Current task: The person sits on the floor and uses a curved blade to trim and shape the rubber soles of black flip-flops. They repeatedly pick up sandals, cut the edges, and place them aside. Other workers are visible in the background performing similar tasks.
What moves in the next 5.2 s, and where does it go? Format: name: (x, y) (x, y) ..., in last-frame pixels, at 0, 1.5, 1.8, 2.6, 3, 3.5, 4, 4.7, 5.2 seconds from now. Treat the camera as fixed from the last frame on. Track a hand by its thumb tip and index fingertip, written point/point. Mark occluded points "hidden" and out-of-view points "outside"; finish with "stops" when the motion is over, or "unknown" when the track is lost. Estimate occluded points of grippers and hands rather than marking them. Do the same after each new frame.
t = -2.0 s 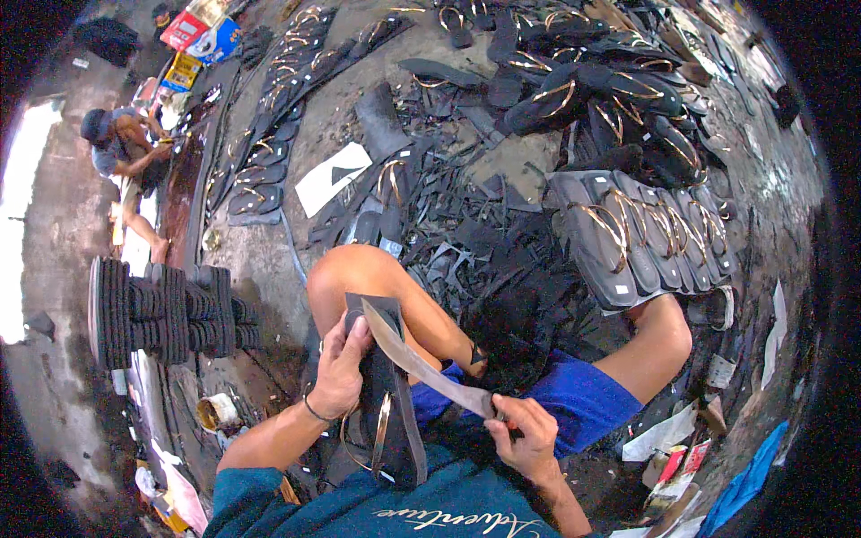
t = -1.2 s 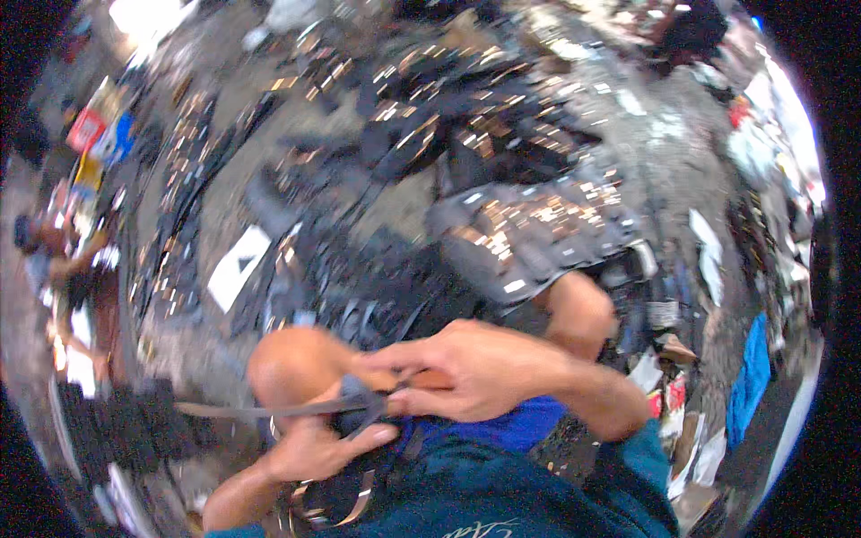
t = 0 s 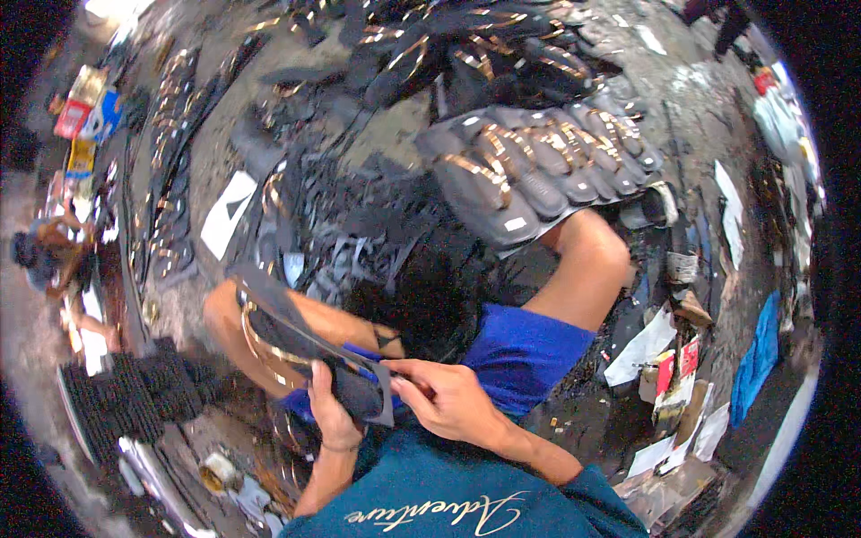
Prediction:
curved trimming knife: (334, 351) (454, 250) (450, 252) (390, 157) (388, 231) (359, 385) (277, 314) (377, 398) (274, 382)
black flip-flop with gold straps: (475, 182) (395, 195) (400, 211) (356, 247) (220, 359) (306, 394) (313, 399) (311, 435) (337, 445)
black flip-flop with gold straps: (518, 168) (447, 171) (449, 181) (459, 200) stops
black flip-flop with gold straps: (554, 160) (498, 159) (497, 164) (501, 179) stops
rubber sheet of joined flip-flops: (549, 164) (527, 165) (526, 169) (533, 173) stops
left hand: (311, 360)/(339, 352) (402, 222)/(409, 221) (404, 238)/(413, 236) (358, 326)/(344, 289) (168, 358)/(153, 332) (241, 338)/(257, 325) (270, 347)/(277, 322) (318, 405)/(315, 378) (365, 437)/(361, 401)
right hand: (394, 388)/(389, 369) (460, 295)/(473, 283) (453, 272)/(460, 271) (384, 200)/(389, 195) (405, 273)/(400, 249) (427, 419)/(419, 396) (359, 350)/(353, 323) (469, 416)/(458, 393) (380, 407)/(358, 367)

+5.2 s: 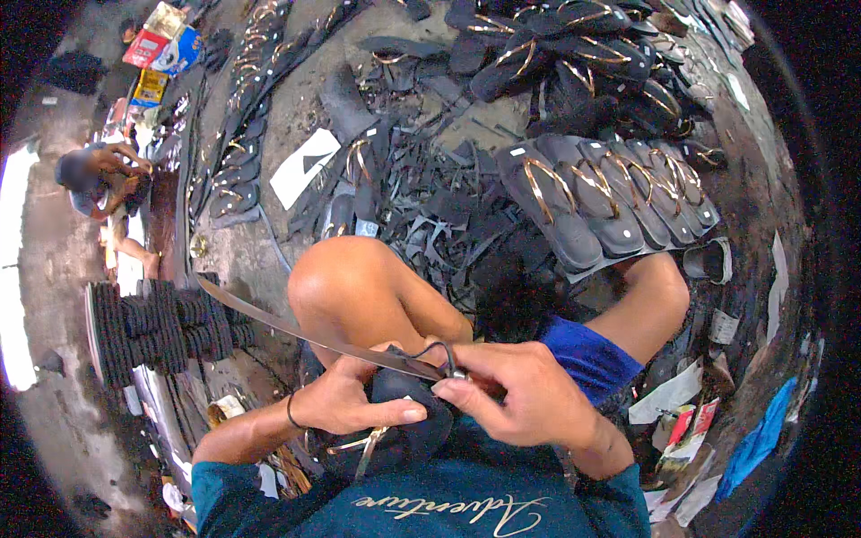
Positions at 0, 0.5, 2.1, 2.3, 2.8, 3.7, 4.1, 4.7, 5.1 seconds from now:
curved trimming knife: (347, 348) (431, 253) (432, 232) (433, 234) (441, 241) (374, 321) (409, 190) (443, 340) (417, 277)
black flip-flop with gold straps: (397, 424) (372, 336) (368, 304) (382, 328) (355, 334) (385, 392) (373, 295) (377, 304) (369, 310)
left hand: (425, 421)/(427, 384) (368, 341)/(406, 323) (349, 340)/(383, 339) (369, 358)/(391, 357) (324, 238)/(340, 227) (423, 367)/(429, 335) (405, 468)/(438, 402) (391, 304)/(418, 297) (395, 339)/(408, 327)
right hand: (450, 394)/(438, 350) (486, 355)/(472, 308) (393, 251)/(399, 237) (414, 192)/(418, 197) (501, 328)/(505, 297) (468, 351)/(472, 329) (486, 308)/(475, 248) (492, 401)/(505, 376) (447, 357)/(450, 337)

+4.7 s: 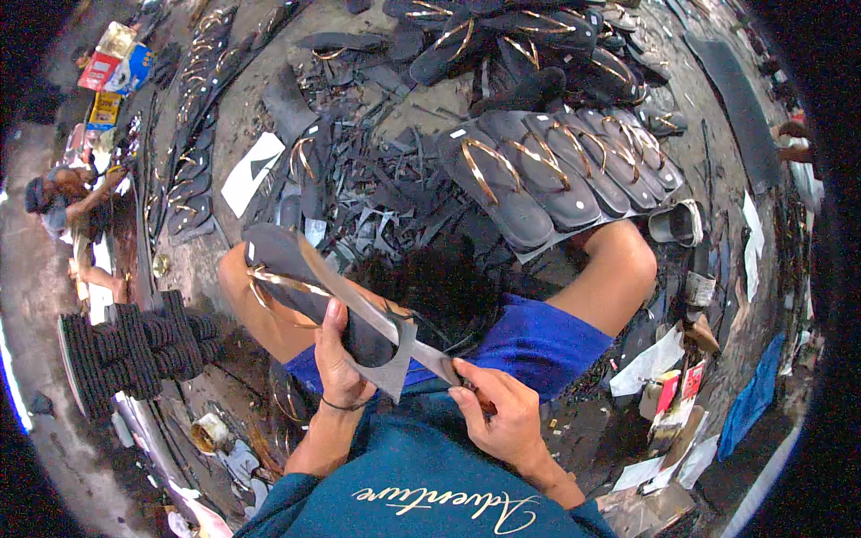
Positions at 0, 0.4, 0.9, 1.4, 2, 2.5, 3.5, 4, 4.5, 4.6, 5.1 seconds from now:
curved trimming knife: (393, 332) (360, 270) (560, 84) (498, 265) (481, 261) (453, 291) (386, 356) (312, 272) (331, 208) (397, 281) (347, 335)
black flip-flop with gold straps: (320, 303) (317, 309) outside hidden hidden hidden hidden hidden hidden hidden hidden
black flip-flop with gold straps: (496, 188) (496, 188) (496, 188) (437, 149) (457, 186) (469, 197) (304, 282) (309, 296) (349, 345) (318, 334) (314, 358)
black flip-flop with gold straps: (541, 171) (541, 171) (515, 161) (485, 151) (498, 176) (510, 174) stops
rubber sheet of joined flip-flops: (565, 172) (565, 172) (565, 172) (544, 159) (554, 175) (567, 166) stops
left hand: (334, 301)/(362, 291) (345, 336)/(359, 323) (478, 204)/(500, 208) (431, 153)/(445, 177) (448, 199)/(464, 216) (462, 214)/(483, 228) (312, 320)/(346, 321) (302, 321)/(345, 325) (327, 315)/(320, 282) (271, 267)/(280, 248) (267, 292)/(271, 272)
right hand: (454, 391)/(463, 364) (400, 350)/(403, 328) (526, 126)/(532, 111) (493, 340)/(506, 315) (473, 274)/(483, 272) (465, 258)/(466, 233) (451, 393)/(446, 366) (385, 324)/(378, 288) (372, 298)/(379, 271) (406, 304)/(408, 268) (416, 387)/(416, 356)

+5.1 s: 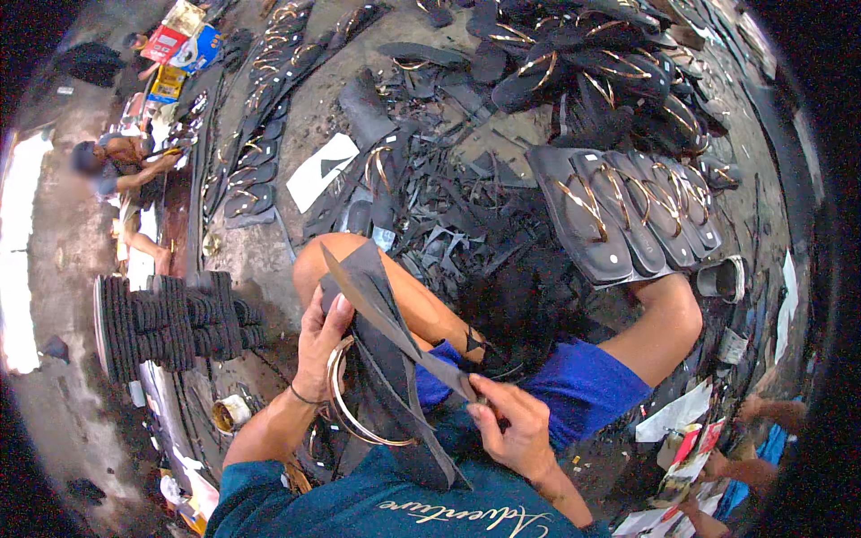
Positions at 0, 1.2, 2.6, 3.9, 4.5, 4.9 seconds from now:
curved trimming knife: (413, 350) (425, 397) (480, 342) (424, 370) (438, 230) (505, 307)
black flip-flop with gold straps: (383, 370) (404, 424) (410, 329) (411, 409) (370, 328) (419, 254)
left hand: (342, 298)/(345, 278) (416, 419)/(426, 388) (421, 370)/(426, 352) (430, 397)/(444, 364) (399, 402)/(438, 354) (414, 246)/(432, 221)
right hand: (470, 407)/(476, 379) (519, 434)/(516, 405) (488, 341)/(487, 324) (510, 422)/(516, 379) (502, 368)/(479, 315) (522, 385)/(538, 361)

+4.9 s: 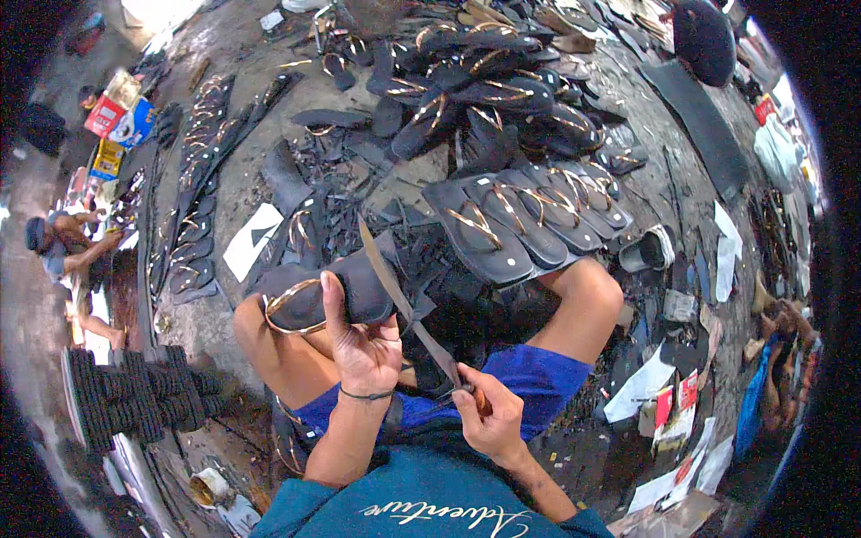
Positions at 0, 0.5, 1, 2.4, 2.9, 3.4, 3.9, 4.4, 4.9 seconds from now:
curved trimming knife: (418, 327) (401, 342) (378, 372) (571, 276) (617, 288) (602, 296) (582, 305) (552, 318) (463, 306)
black flip-flop with gold straps: (330, 292) (330, 325) (337, 360) hidden hidden hidden hidden hidden hidden
black flip-flop with gold straps: (479, 233) (479, 233) (479, 233) (451, 203) (403, 228) (415, 223) (413, 223) (416, 217) (404, 234)
rubber sheet of joined flip-flops: (534, 218) (534, 218) (534, 218) (530, 201) (491, 205) (504, 200) (502, 204) (506, 209) (498, 221)
left hand: (323, 285)/(337, 264) (323, 321)/(341, 301) (348, 368)/(369, 360) (431, 203)/(443, 205) (389, 214)/(402, 217) (404, 222)/(420, 223) (435, 237)/(446, 239) (420, 232)/(426, 233) (403, 255)/(408, 255)
right hand: (453, 392)/(462, 367) (457, 398)/(467, 374) (445, 419)/(447, 393) (555, 309)/(548, 315) (603, 330)/(618, 319) (600, 331)/(617, 328) (590, 341)/(614, 331) (537, 375)/(539, 355) (464, 351)/(476, 340)

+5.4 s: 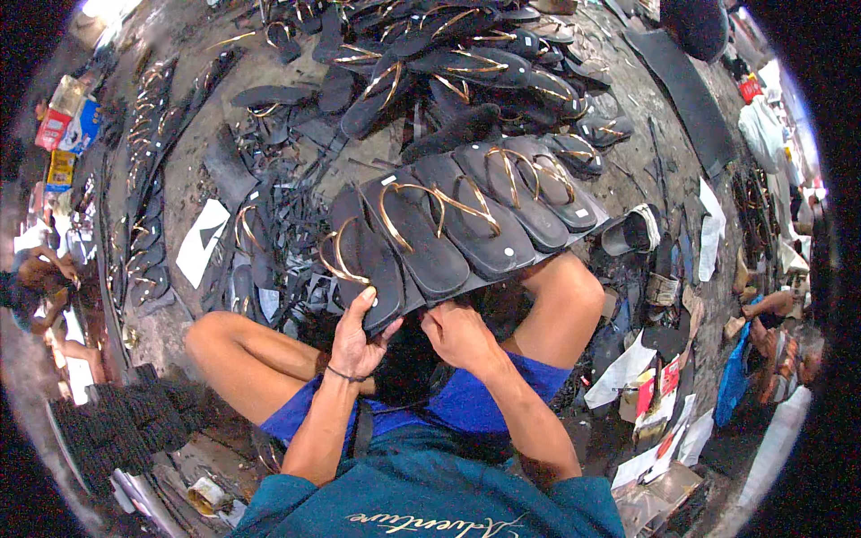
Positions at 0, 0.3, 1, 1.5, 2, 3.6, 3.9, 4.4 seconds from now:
curved trimming knife: (426, 308) (423, 301) (410, 279) (337, 390) (370, 429) (324, 325) (349, 368) (376, 409)
black flip-flop with gold straps: (363, 258) (373, 263) (199, 392) (291, 442) (281, 457) (260, 310) (284, 355) (286, 371)
rubber sheet of joined flip-flops: (467, 222) (491, 211) stops
left hand: (368, 291)/(378, 286) (372, 297)/(383, 293) (122, 425)/(100, 387) (228, 378)/(236, 358) (253, 415)/(258, 380) (251, 337)/(263, 313) (280, 364)/(297, 338) (291, 397)/(308, 376)
right hand: (423, 320)/(429, 303) (403, 286)/(406, 265) (417, 311)/(416, 281) (405, 432)/(400, 409) (437, 454)/(431, 434) (395, 399)/(408, 364) (434, 360)/(427, 333) (427, 449)/(426, 426)

